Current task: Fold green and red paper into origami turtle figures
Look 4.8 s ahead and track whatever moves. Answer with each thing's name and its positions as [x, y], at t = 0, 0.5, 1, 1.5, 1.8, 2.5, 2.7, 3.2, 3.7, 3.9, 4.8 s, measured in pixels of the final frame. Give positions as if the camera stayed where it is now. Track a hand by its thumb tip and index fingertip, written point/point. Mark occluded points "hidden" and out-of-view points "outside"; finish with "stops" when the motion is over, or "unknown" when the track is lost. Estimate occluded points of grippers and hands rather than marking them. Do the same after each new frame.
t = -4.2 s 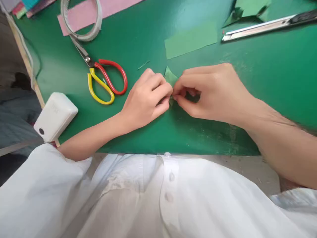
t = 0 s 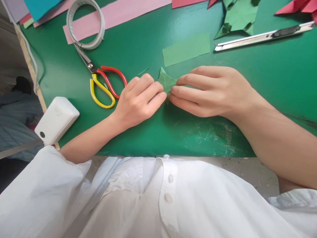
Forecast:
left hand: [162, 94]/[157, 101] [163, 94]/[158, 102] [163, 93]/[159, 97] [164, 93]/[156, 98] [162, 92]/[157, 99] [164, 95]/[159, 101] [165, 93]/[160, 99] [164, 97]/[162, 95] [158, 93]/[159, 97] [158, 93]/[159, 98] [162, 96]/[161, 94]

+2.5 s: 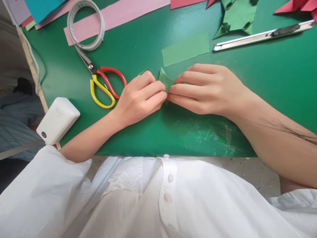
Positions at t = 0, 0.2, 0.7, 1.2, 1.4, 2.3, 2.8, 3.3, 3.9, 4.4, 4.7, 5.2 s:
left hand: [164, 95]/[159, 101] [164, 93]/[159, 98] [164, 97]/[162, 95] [158, 93]/[159, 97] [157, 93]/[158, 97] [162, 96]/[160, 94] [161, 95]/[161, 92] [164, 97]/[163, 91] [165, 98]/[163, 90] [164, 98]/[163, 90] [164, 98]/[163, 90] [164, 96]/[161, 91]
right hand: [171, 93]/[176, 96] [172, 92]/[176, 95] [170, 93]/[172, 99] [169, 91]/[171, 98] [169, 91]/[170, 97] [171, 92]/[170, 93] [169, 92]/[168, 91] stops

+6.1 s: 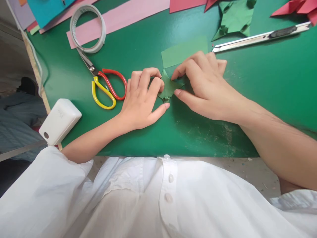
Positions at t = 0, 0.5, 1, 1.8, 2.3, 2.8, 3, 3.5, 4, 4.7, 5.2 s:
left hand: [167, 103]/[162, 91] [162, 97]/[164, 88] [159, 95]/[162, 95] [163, 97]/[165, 93] [163, 92]/[163, 97] [164, 92]/[158, 102] [163, 92]/[157, 103] [162, 93]/[157, 100] [163, 93]/[158, 99] [162, 93]/[161, 98] [165, 94]/[159, 101]
right hand: [178, 89]/[173, 81] [177, 82]/[179, 82] [178, 83]/[179, 87] [174, 84]/[175, 96] [170, 86]/[174, 97] [172, 88]/[178, 100] [173, 89]/[179, 102] [171, 90]/[182, 100] [169, 90]/[189, 101] [173, 91]/[182, 99] [172, 91]/[183, 101]

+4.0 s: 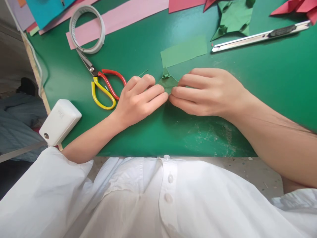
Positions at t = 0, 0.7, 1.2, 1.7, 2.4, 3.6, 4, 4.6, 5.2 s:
small green origami piece: [168, 83] [168, 83] [168, 82] [168, 84] [168, 85] [172, 87] stops
left hand: [162, 93]/[158, 99] [161, 93]/[161, 98] [164, 94]/[159, 101] [162, 93]/[161, 96] [163, 96]/[161, 95] [163, 96]/[163, 91] [161, 95]/[163, 91] [159, 95]/[162, 92] [168, 102]/[164, 91]
right hand: [169, 90]/[188, 101] [173, 90]/[182, 99] [172, 91]/[183, 101] [175, 94]/[174, 98] [176, 93]/[173, 99] [170, 94]/[172, 79] [170, 94]/[171, 82] [174, 94]/[171, 84] [176, 94]/[173, 83]

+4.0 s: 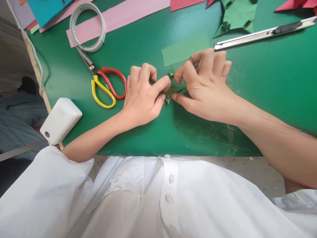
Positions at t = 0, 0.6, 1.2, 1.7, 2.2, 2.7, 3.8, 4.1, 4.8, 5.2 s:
left hand: [162, 93]/[164, 90] [160, 94]/[163, 90] [170, 101]/[165, 89] [165, 98]/[167, 85] [160, 96]/[168, 84] [162, 95]/[168, 80] [163, 91]/[162, 96] [163, 90]/[161, 98] stops
right hand: [171, 93]/[173, 80] [175, 93]/[172, 83] [178, 93]/[174, 82] [184, 91]/[176, 86] [176, 82]/[181, 92] [174, 82]/[179, 96] [172, 85]/[180, 98] [169, 90]/[182, 98] [171, 89]/[181, 100] [173, 85]/[186, 98]

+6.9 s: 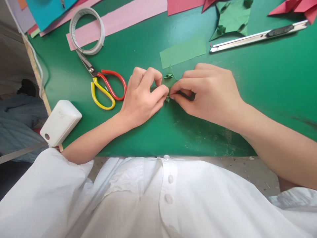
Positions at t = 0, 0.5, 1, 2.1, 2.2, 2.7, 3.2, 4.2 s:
left hand: [163, 92]/[162, 96] [165, 97]/[162, 93] [163, 95]/[163, 90] [164, 95]/[165, 90] [164, 96]/[165, 90] [166, 99]/[165, 90] [166, 101]/[165, 91] [164, 95]/[163, 91]
right hand: [175, 91]/[173, 97] [170, 91]/[169, 94] [170, 91]/[170, 75] [170, 93]/[170, 85] [171, 93]/[170, 88] [173, 88]/[176, 97] [170, 89]/[177, 99] [173, 89]/[170, 97]

